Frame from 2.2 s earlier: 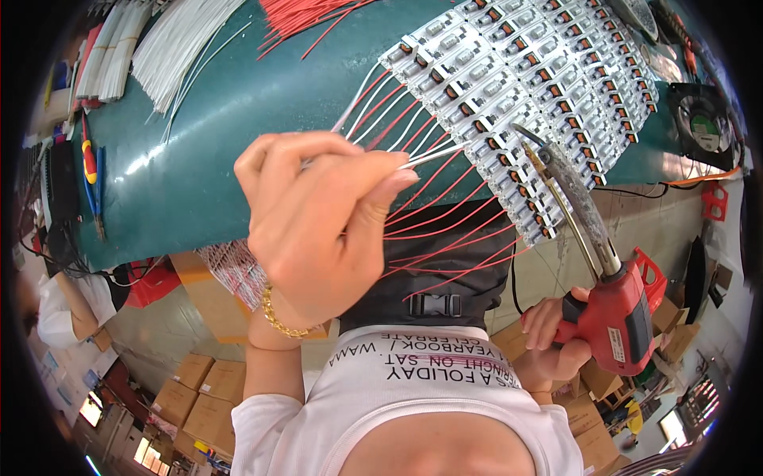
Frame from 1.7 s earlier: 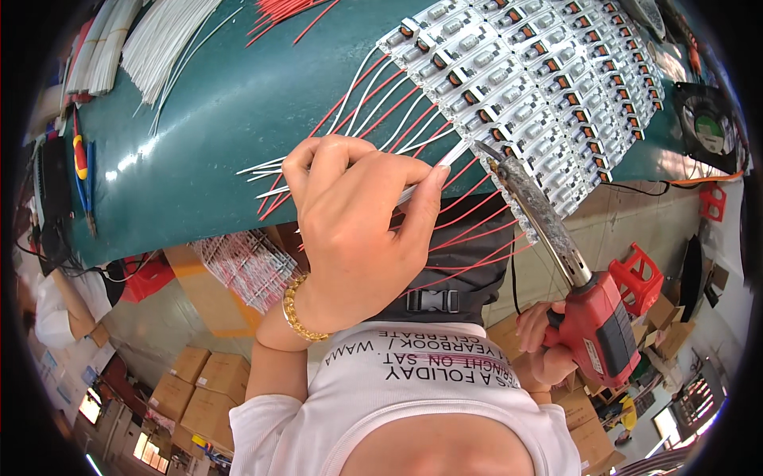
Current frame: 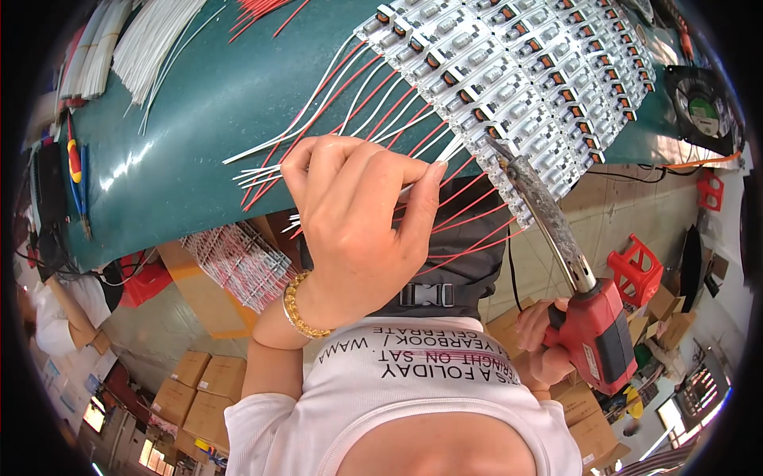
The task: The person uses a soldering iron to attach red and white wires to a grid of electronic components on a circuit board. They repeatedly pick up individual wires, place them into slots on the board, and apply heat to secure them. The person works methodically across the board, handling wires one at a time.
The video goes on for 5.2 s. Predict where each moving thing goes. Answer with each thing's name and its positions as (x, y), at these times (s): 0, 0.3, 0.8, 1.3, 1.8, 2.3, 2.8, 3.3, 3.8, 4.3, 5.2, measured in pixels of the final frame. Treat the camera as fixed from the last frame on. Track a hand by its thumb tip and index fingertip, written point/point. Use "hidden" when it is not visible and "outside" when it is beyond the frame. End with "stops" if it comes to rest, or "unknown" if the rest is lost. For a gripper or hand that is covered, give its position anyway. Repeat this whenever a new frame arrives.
red soldering gun: (590, 309) (593, 315) (577, 312) (587, 318) (578, 315) (587, 320) (584, 323) (584, 326) (589, 327) (578, 331) (583, 327)
small bunch of white wires: hidden (405, 187) (418, 200) (414, 202) (430, 215) (428, 214) (440, 231) (440, 229) (437, 238) (450, 243) (445, 233)
right hand: (550, 374)/(561, 291) (561, 385)/(572, 291) (524, 355)/(548, 307) (548, 391)/(562, 298) (529, 363)/(547, 311) (561, 383)/(563, 300) (548, 373)/(555, 313) (557, 377)/(560, 307) (566, 382)/(564, 304) (559, 372)/(553, 325) (557, 379)/(553, 310)

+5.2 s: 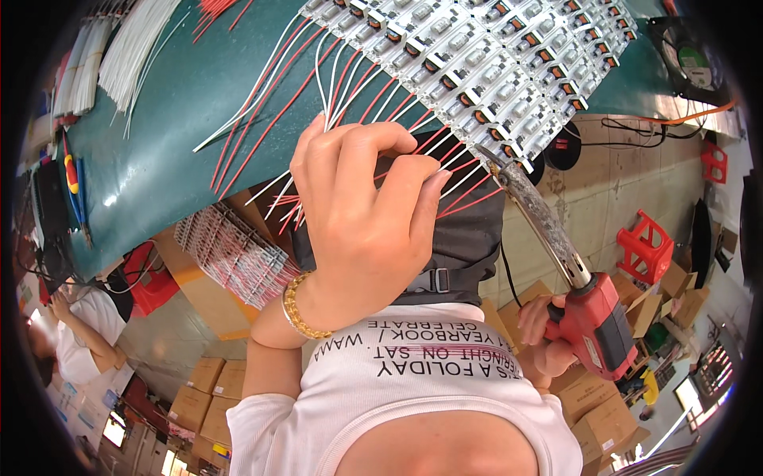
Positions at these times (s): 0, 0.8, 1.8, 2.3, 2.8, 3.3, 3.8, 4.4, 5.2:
red soldering gun: (587, 300) (593, 301) (591, 298) (599, 309) (627, 269) (622, 251) (622, 254) (585, 311) (606, 305)
small bunch of white wires: (415, 202) (419, 202) (431, 210) (435, 211) hidden hidden hidden hidden hidden
left hand: (425, 177)/(423, 171) (431, 174)/(427, 172) (446, 186)/(442, 181) (445, 183)/(441, 181) (397, 174)/(388, 159) (156, 41)/(152, 32) (138, 69)/(140, 65) (424, 206)/(422, 210) (426, 211)/(421, 212)
right hand: (561, 359)/(553, 284) (567, 369)/(566, 290) (568, 360)/(556, 294) (582, 345)/(567, 287) (599, 332)/(591, 249) (597, 318)/(583, 235) (591, 321)/(580, 241) (565, 372)/(562, 297) (578, 364)/(574, 280)

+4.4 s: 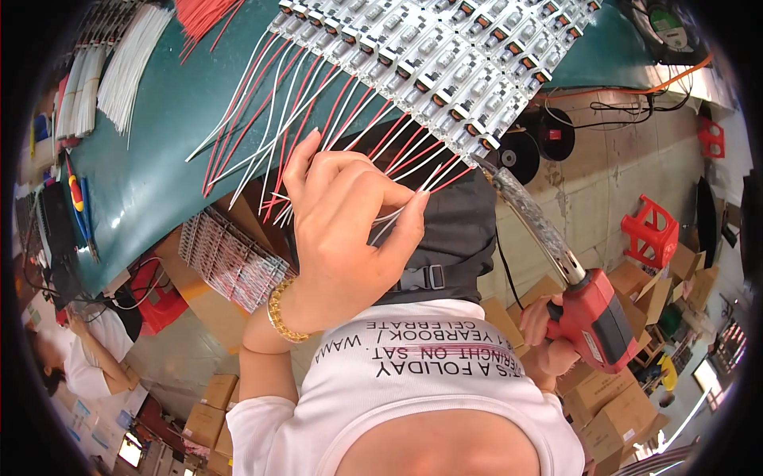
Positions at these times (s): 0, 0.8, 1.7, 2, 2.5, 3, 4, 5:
red soldering gun: (584, 295) (604, 285) (575, 19) (572, 14) (592, 28) (592, 50) (645, 98) (660, 234)
single white wire: (399, 212) (399, 214) (330, 45) (335, 44) (341, 43) hidden hidden hidden
left hand: (408, 197)/(404, 200) (410, 202)/(403, 202) outside/(306, 3) outside/(307, 2) outside/(310, 3) (333, 5)/(321, 1) outside (430, 191)/(431, 179)
right hand: (568, 359)/(560, 283) (580, 349)/(569, 265) (609, 71)/(563, 63) (599, 73)/(555, 75) (613, 87)/(563, 76) (614, 117)/(566, 95) (655, 199)/(590, 119) (643, 317)/(615, 226)

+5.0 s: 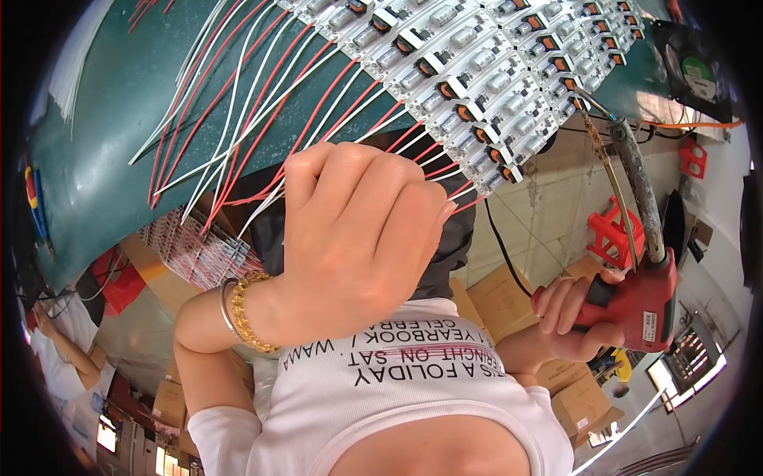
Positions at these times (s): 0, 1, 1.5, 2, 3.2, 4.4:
red soldering gun: (651, 276) (607, 326) (605, 324) (613, 324) (650, 181) (665, 163)
right hand: (620, 350)/(607, 256) (577, 393)/(563, 319) (573, 391)/(566, 316) (580, 389)/(576, 306) (630, 256)/(608, 172) (650, 259)/(609, 150)

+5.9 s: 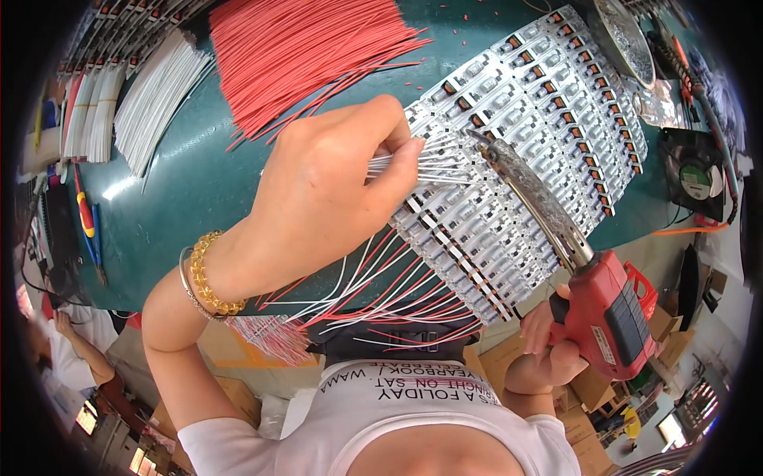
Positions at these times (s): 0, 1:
red soldering gun: (594, 283) (583, 271)

